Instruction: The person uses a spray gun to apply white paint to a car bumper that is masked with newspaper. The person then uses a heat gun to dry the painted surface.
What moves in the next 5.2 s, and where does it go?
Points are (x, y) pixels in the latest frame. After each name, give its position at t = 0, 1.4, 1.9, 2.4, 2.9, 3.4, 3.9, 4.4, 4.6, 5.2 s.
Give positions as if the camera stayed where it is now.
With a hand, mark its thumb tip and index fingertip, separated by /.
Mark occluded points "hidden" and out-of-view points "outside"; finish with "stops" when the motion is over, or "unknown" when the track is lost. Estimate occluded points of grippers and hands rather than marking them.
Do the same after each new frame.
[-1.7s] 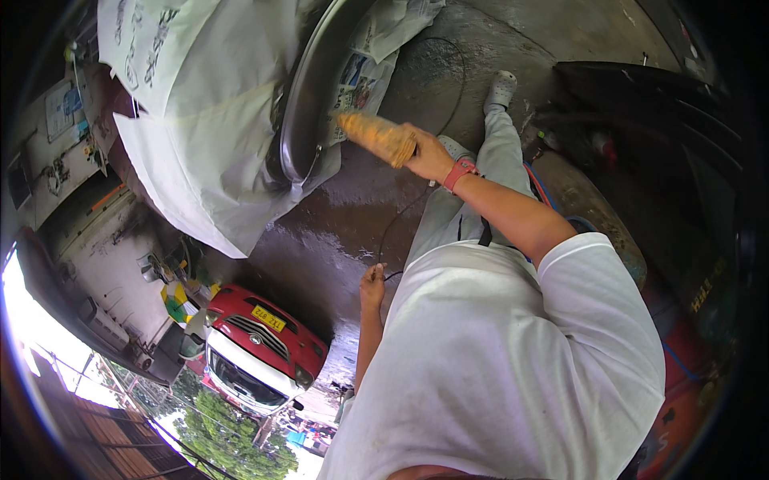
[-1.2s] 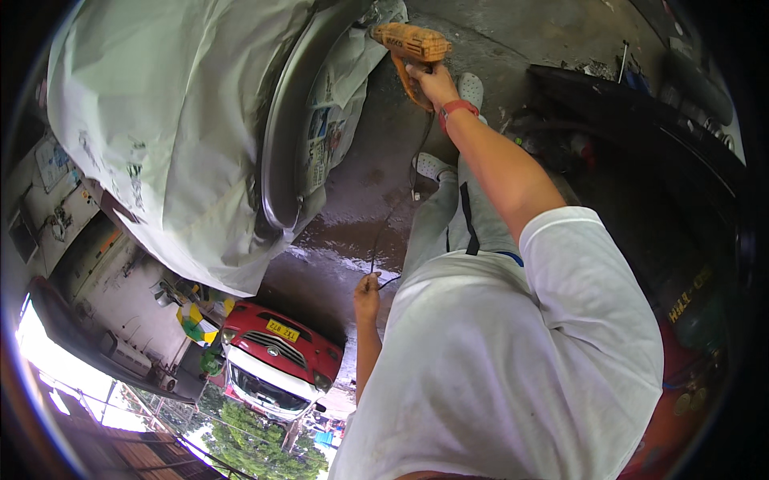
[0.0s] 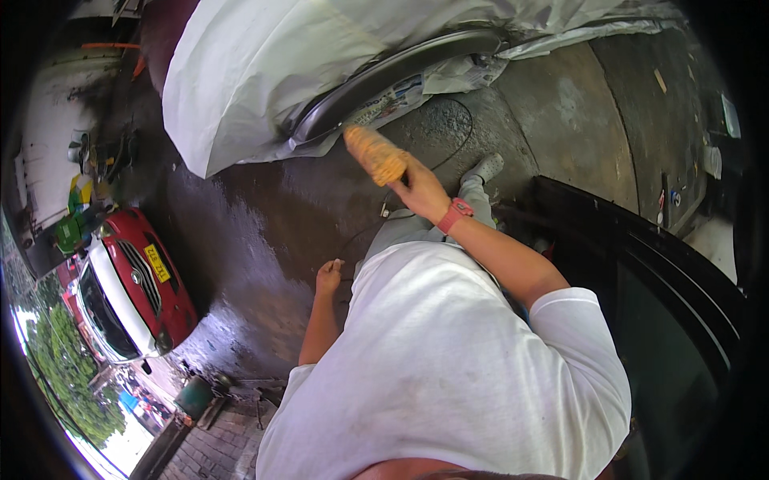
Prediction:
orange heat gun: (375, 156) (302, 171) (466, 80) (545, 81) (546, 71) (578, 55) (619, 42) (649, 39) (660, 43) (682, 43)
black power cord: (358, 234) hidden hidden (439, 170) (453, 128) (509, 89) (551, 62) (615, 83) (634, 81) (678, 96)
left hand: (338, 259)/(342, 261) (347, 259)/(352, 262) (348, 246)/(353, 250) (365, 209)/(365, 215) (428, 148)/(424, 157) (476, 100)/(461, 106) (543, 57)/(533, 65) (615, 87)/(608, 94) (642, 91)/(635, 96) (679, 113)/(674, 113)
right hand: (389, 180)/(394, 157) (323, 186)/(324, 165) (465, 109)/(462, 106) (539, 87)/(532, 91) (544, 83)/(548, 84) (575, 63)/(578, 65) (618, 47)/(619, 51) (651, 46)/(650, 49) (661, 48)/(660, 49) (680, 46)/(680, 47)

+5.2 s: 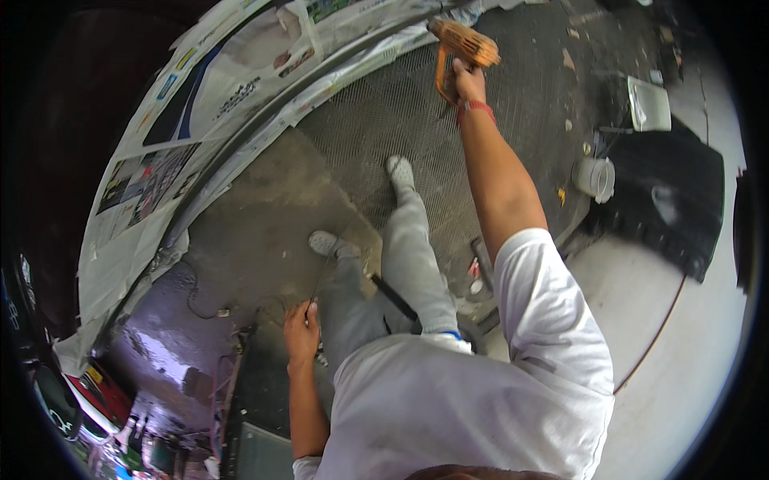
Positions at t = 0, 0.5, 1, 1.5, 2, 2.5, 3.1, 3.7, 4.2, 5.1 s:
orange heat gun: (464, 46) (487, 36) (308, 148) (194, 253) (188, 264) (286, 169) (426, 67) (447, 55) (308, 148) (199, 256)
black power cord: (379, 222) (409, 171) (339, 246) (288, 279) (281, 281) (321, 244) (375, 177) (398, 176) (332, 235) (295, 277)
left hand: (312, 306)/(311, 302) (390, 264)/(382, 259) (372, 301)/(356, 298) (343, 304)/(317, 305) (335, 307)/(309, 306) (360, 300)/(334, 293) (392, 252)/(372, 241) (386, 258)/(372, 250) (369, 288)/(353, 275) (334, 303)/(321, 294)
right hand: (450, 59)/(458, 58) (468, 50)/(475, 46) (313, 176)/(312, 166) (207, 268)/(203, 260) (195, 273)/(190, 261) (287, 191)/(287, 180) (415, 86)/(419, 81) (432, 70)/(439, 65) (307, 170)/(308, 162) (206, 269)/(198, 261)

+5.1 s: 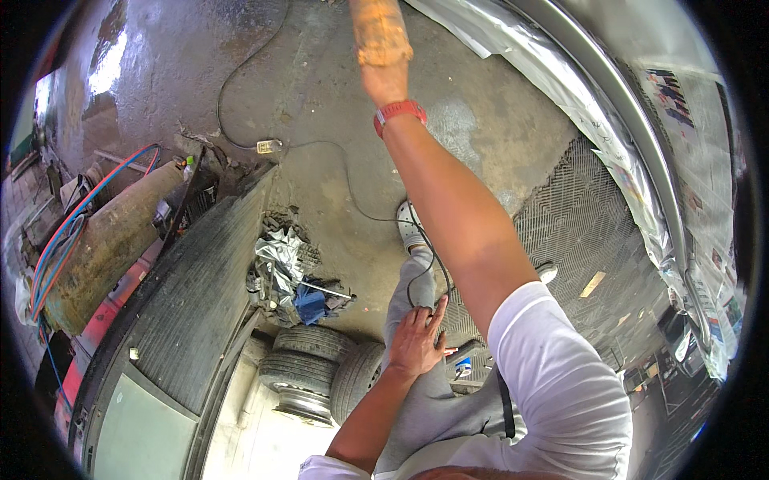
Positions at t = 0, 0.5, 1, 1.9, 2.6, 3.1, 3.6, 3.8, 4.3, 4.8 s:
orange heat gun: (380, 30) (441, 37) (593, 175) (658, 293) (670, 286) (622, 181) outside outside (593, 105) (662, 257)
black power cord: (427, 240) (423, 224) (478, 241) (577, 285) (562, 292) (454, 251) (367, 226) (356, 208) (405, 235) (530, 282)
left hand: (444, 335)/(439, 305) (445, 336)/(446, 297) (451, 342)/(458, 309) (524, 330)/(527, 316) (500, 344)/(501, 330) (368, 345)/(361, 333) (355, 346)/(354, 339) (359, 348)/(359, 337) (365, 346)/(363, 337) (439, 365)/(433, 353)
right hand: (355, 52)/(363, 30) (409, 53)/(420, 39) (566, 186)/(569, 178) (649, 291)/(649, 289) (658, 287)/(655, 286) (596, 198)/(589, 193) (390, 27)/(410, 21) (330, 1)/outside (556, 114)/(558, 110) (652, 262)/(650, 256)

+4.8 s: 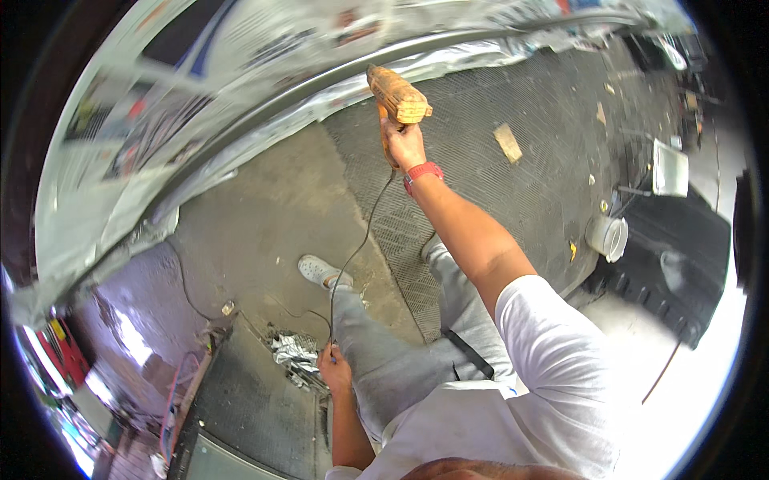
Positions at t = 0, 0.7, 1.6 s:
orange heat gun: (398, 96) (598, 72) (657, 46)
black power cord: (361, 244) (483, 184) (595, 128)
left hand: (335, 348)/(331, 343) (442, 268)/(427, 264) (554, 147)/(537, 148)
right hand: (384, 121)/(392, 112) (586, 82)/(588, 79) (659, 59)/(653, 56)

